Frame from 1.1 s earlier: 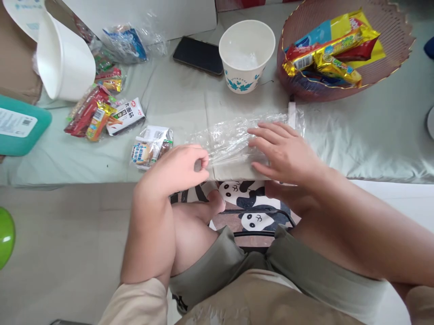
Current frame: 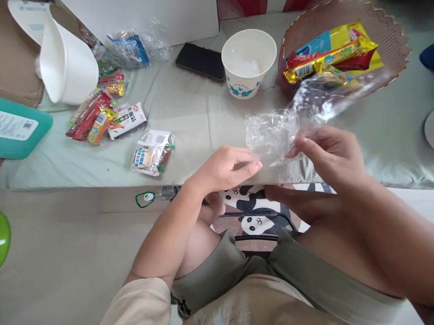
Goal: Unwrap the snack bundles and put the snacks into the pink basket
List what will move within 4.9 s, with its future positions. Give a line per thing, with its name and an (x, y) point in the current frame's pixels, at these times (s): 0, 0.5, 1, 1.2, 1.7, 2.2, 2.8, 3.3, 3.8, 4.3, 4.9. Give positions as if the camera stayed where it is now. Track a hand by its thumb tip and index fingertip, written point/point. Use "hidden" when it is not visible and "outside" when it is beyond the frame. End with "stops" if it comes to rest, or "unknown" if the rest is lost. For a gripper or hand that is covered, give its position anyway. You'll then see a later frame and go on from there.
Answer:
clear plastic wrap sheet: (298, 122) (268, 134) (262, 139) (264, 135) (259, 144) (264, 134) (253, 145) (260, 133) (261, 116) (254, 125) (249, 155)
left hand: (260, 163)/(258, 177) (250, 145)/(244, 162) (237, 146)/(231, 133) (251, 155)/(246, 141) (242, 163)/(244, 154) (242, 149)/(241, 146) (244, 150)/(239, 141) (247, 147)/(242, 145) (235, 121)/(219, 119) (238, 131)/(228, 115) (247, 158)/(250, 135)
right hand: (289, 138)/(291, 152) (289, 138)/(292, 139) (267, 166)/(261, 148) (265, 170)/(256, 150) (278, 157)/(266, 153) (275, 147)/(279, 155) (279, 153)/(271, 131) (273, 148)/(269, 160) (275, 134)/(289, 108) (269, 137)/(279, 108) (255, 166)/(250, 144)

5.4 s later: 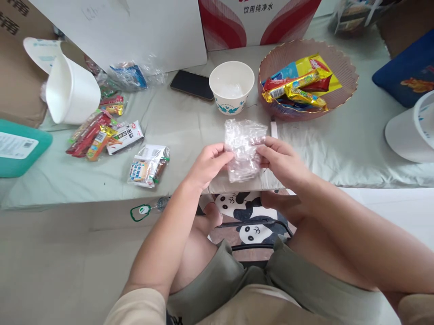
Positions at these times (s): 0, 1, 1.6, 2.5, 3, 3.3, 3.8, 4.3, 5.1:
clear plastic wrap sheet: (244, 149) (231, 138) (247, 132) (243, 142) (238, 147) (238, 147) (243, 144) (255, 142) (244, 139)
left hand: (239, 157)/(232, 159) (224, 137)/(219, 145) (248, 159)/(234, 142) (234, 150)/(228, 130) (228, 155)/(234, 150) (240, 149)/(234, 136) (244, 142)/(238, 139) (252, 148)/(246, 136) (241, 130)/(241, 137)
right hand: (253, 149)/(252, 149) (252, 156)/(250, 155) (246, 153)/(255, 156) (246, 154)/(253, 122) (244, 155)/(240, 149) (241, 143)/(248, 148) (247, 139)/(248, 134) (261, 138)/(257, 129) (252, 151)/(240, 144)

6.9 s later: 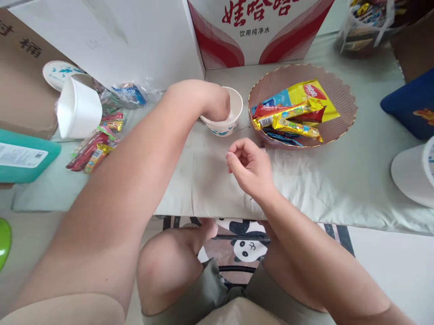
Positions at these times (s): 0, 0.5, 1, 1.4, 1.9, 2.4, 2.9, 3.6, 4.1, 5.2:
clear plastic wrap of snack bundle: (139, 185) (139, 185) (139, 185) (160, 181) (239, 231) (264, 274) (253, 293) (232, 212) (213, 169) (186, 179)
white utility knife: (258, 165) (258, 165) (258, 165) (258, 165) (270, 170) (307, 281) outside (260, 254) (230, 187) (193, 198)
left hand: (221, 112)/(223, 104) (227, 120)/(231, 115) (109, 134)/(115, 151) (169, 190)/(157, 174) (237, 240)/(250, 208) (264, 274)/(264, 255) (256, 306)/(244, 261) (223, 210)/(222, 182) (207, 177)/(209, 161) (193, 194)/(193, 173)
right hand: (225, 154)/(229, 157) (225, 151)/(229, 154) (217, 161)/(222, 162) (221, 181)/(226, 181) (265, 183)/(265, 163) (305, 280)/(296, 275) (268, 324)/(270, 307) (255, 248)/(255, 244) (233, 190)/(226, 191) (190, 199)/(199, 201)

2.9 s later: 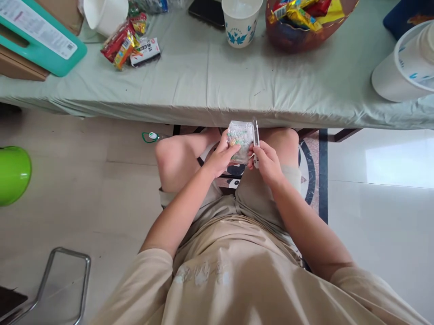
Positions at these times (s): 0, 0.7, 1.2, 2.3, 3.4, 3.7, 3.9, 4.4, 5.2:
clear plastic wrap of snack bundle: (241, 142) (235, 53) (224, 50) (202, 48) (200, 53) (206, 68) (210, 77) (218, 78) (205, 74)
white utility knife: (256, 144) (249, 73) (233, 47) (199, 47) (221, 37) stops
left hand: (242, 145)/(237, 132) (229, 48)/(230, 46) (217, 51)/(219, 48) (205, 58)/(206, 52) (209, 65)/(188, 38) (208, 76)/(202, 50) (212, 84)/(203, 67) (200, 71)/(202, 76) (174, 70)/(173, 69)
right hand: (249, 144)/(251, 152) (248, 85)/(248, 94) (237, 58)/(231, 71) (203, 60)/(208, 77) (231, 81)/(236, 50) (226, 84)/(215, 79) (234, 86)/(224, 90) (244, 91)/(235, 93) (243, 89)/(236, 93)

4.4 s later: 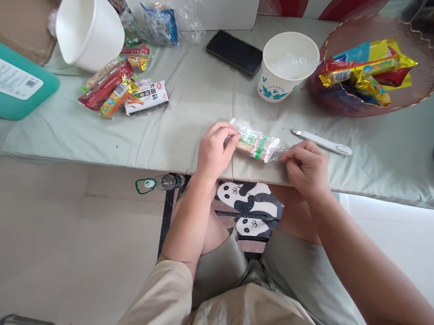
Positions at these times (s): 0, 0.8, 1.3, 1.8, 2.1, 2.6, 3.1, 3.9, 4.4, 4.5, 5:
clear plastic wrap of snack bundle: (256, 143) (242, 139) (245, 139) (251, 143) (256, 146) (252, 150) (254, 146) (251, 142) (245, 141) (246, 141) (246, 145)
white snack packet: (256, 143) (248, 142) (250, 143) (254, 145) (253, 147) (257, 150) (257, 149) (252, 135) stops
green-edged biscuit packet: (251, 144) (248, 144) (247, 144) (254, 147) (254, 149) (257, 154) (257, 155) (252, 158) (265, 154) (268, 153) (265, 165)
left hand: (235, 135)/(237, 141) (196, 129)/(197, 131) (220, 126)/(211, 116) unknown
right hand: (290, 161)/(278, 163) (289, 159)/(279, 161) (288, 160)/(279, 161) (303, 156)/(297, 158) (304, 156)/(298, 158) (313, 151)/(314, 152) unknown

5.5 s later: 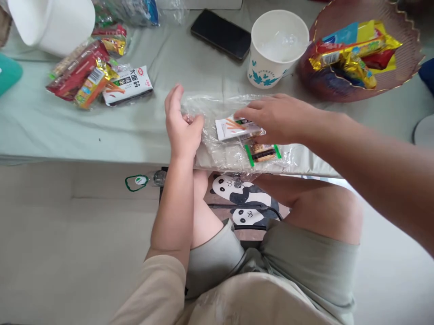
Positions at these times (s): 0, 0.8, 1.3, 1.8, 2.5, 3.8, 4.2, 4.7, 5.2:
clear plastic wrap of snack bundle: (237, 135) (238, 134) (238, 135) (253, 126) stops
white snack packet: (239, 127) (248, 123) (249, 121) (269, 99) hidden (424, 39) outside outside outside
green-edged biscuit packet: (263, 153) (263, 153) (263, 153) (263, 153) (263, 153) (393, 81) outside outside outside
left hand: (201, 111)/(189, 89) (200, 111)/(182, 89) (205, 108)/(184, 88) (219, 116)/(210, 101) (231, 143)/(234, 116) (240, 123)/(238, 109) (380, 87)/(369, 68) (370, 27)/outside (303, 109)/(303, 101)
right hand: (244, 138)/(234, 122) (263, 138)/(247, 121) (269, 131)/(253, 122) (270, 117)/(263, 99) unknown

